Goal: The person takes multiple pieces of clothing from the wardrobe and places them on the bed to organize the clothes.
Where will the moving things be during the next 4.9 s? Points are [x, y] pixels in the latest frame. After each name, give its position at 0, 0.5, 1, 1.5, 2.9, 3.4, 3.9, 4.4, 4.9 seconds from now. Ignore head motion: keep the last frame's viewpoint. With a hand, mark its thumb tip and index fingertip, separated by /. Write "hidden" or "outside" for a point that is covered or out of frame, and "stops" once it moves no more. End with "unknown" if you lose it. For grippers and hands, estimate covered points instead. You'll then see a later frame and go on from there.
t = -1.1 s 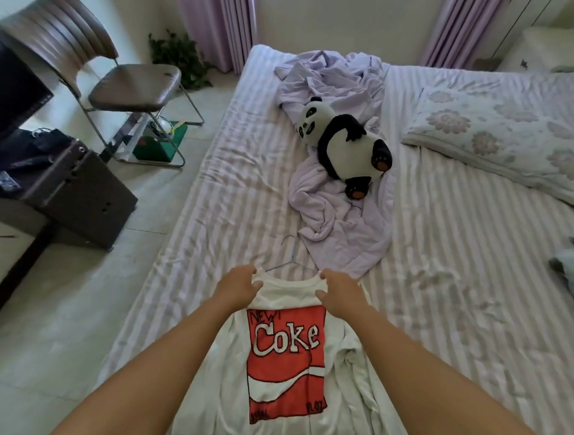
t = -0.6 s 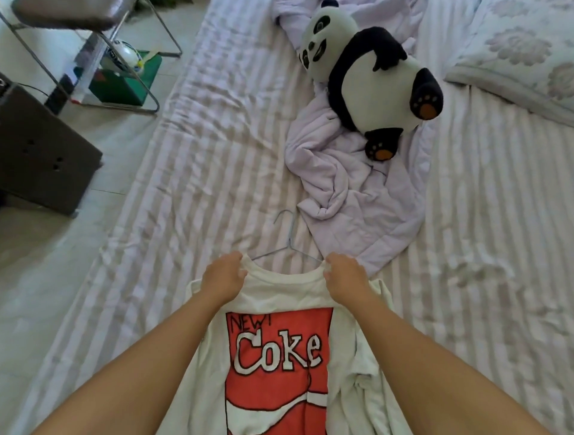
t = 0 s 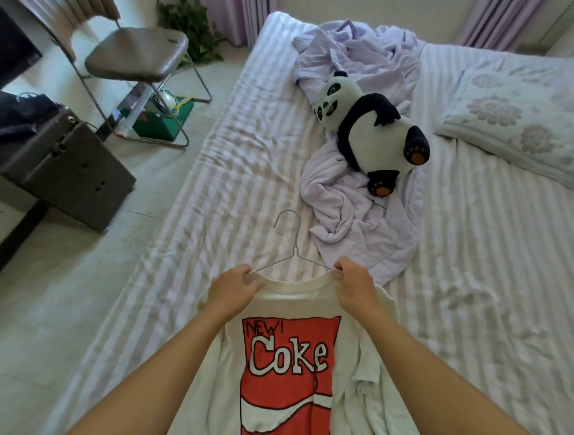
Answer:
white Coke shirt on wire hanger: [288, 368] outside hidden hidden hidden hidden hidden hidden hidden
left hand: [260, 277]/[254, 281] [179, 289]/[175, 307] unknown
right hand: [341, 273]/[336, 275] [347, 271]/[349, 297] unknown

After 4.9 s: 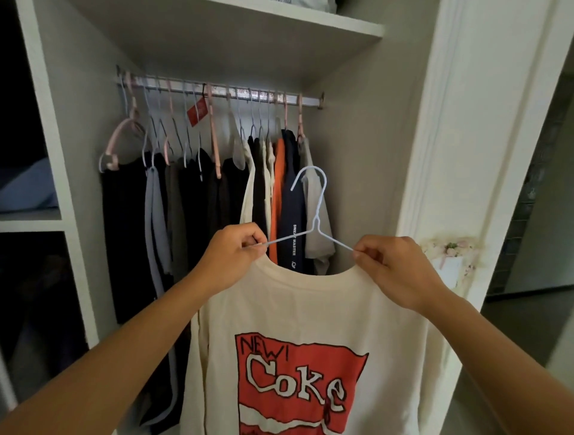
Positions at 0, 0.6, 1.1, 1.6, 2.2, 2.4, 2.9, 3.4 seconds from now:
white Coke shirt on wire hanger: [296, 386] [341, 322] [354, 301] [326, 271] [312, 229] [321, 224] [325, 220] [322, 232]
bunch of gray, navy and orange tops on hangers: [294, 202] [294, 202] [283, 223] [274, 222] [279, 218] [286, 220] [295, 212] [294, 216]
left hand: [266, 245]/[268, 249] [322, 188]/[334, 183] [295, 190]/[288, 192] [282, 181]/[277, 187] [289, 178]/[286, 183] [300, 176]/[300, 181] [305, 171]/[304, 174] [305, 170]/[302, 175]
right hand: [355, 252]/[356, 264] [389, 206]/[384, 215] [415, 180]/[407, 188] [379, 152]/[380, 155] [336, 128]/[337, 130] [331, 120]/[336, 123] [318, 122]/[325, 121] [319, 143]/[324, 139]

